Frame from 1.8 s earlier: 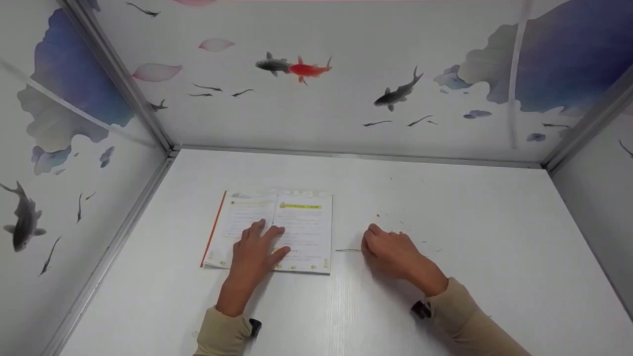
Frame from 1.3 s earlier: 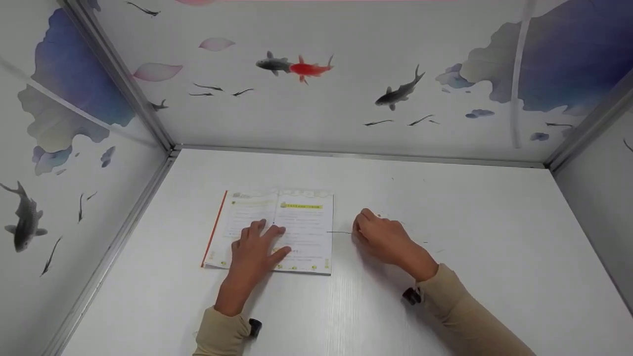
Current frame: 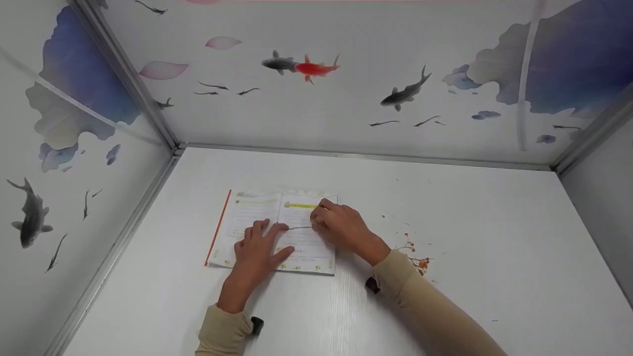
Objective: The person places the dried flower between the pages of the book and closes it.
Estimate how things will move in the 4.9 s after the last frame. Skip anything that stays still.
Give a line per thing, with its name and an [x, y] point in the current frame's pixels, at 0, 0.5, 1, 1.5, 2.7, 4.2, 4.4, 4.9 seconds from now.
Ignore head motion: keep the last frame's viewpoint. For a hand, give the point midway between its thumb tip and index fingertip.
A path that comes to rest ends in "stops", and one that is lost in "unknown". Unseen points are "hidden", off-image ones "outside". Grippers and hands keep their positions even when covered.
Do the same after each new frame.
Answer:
yellow dried flower: [306, 227] [309, 227] [309, 227] [309, 227] [309, 227] [298, 211] hidden hidden
left hand: [295, 239] [295, 239] [296, 239] [257, 225] [328, 259] [298, 235] [286, 224] [252, 223]
right hand: [320, 222] [336, 219] [335, 223] [335, 224] [336, 223] [338, 217] stops

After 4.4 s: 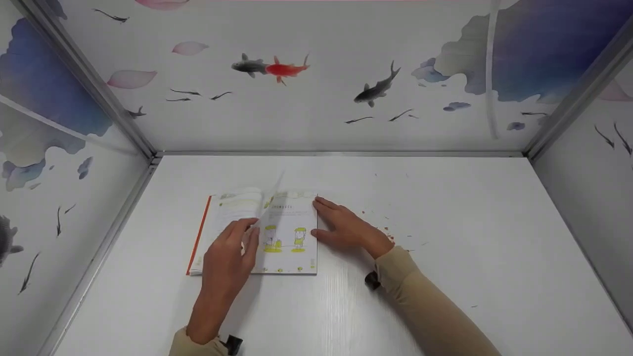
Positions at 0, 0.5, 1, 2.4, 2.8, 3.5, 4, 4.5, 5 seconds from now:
orange dried flower sprig: [394, 240] [394, 240] [394, 240] [394, 240] [394, 240] [400, 258] [389, 255] [384, 248] [359, 235]
left hand: [264, 227] [230, 228] [219, 232] [272, 236] unknown
right hand: [319, 217] [319, 217] [319, 217] [318, 217] [325, 211] [385, 248] [398, 259] [397, 250] [370, 237]

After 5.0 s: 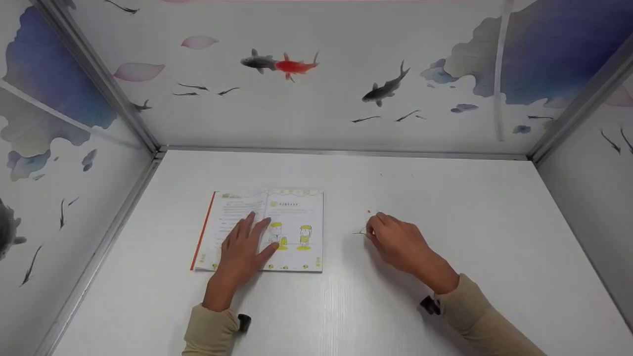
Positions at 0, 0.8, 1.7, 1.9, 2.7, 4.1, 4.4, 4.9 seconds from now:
orange dried flower sprig: [365, 233] [311, 228] [290, 224] [289, 226] [301, 222] stops
right hand: [376, 236] [322, 226] [300, 219] [299, 222] [326, 208] stops

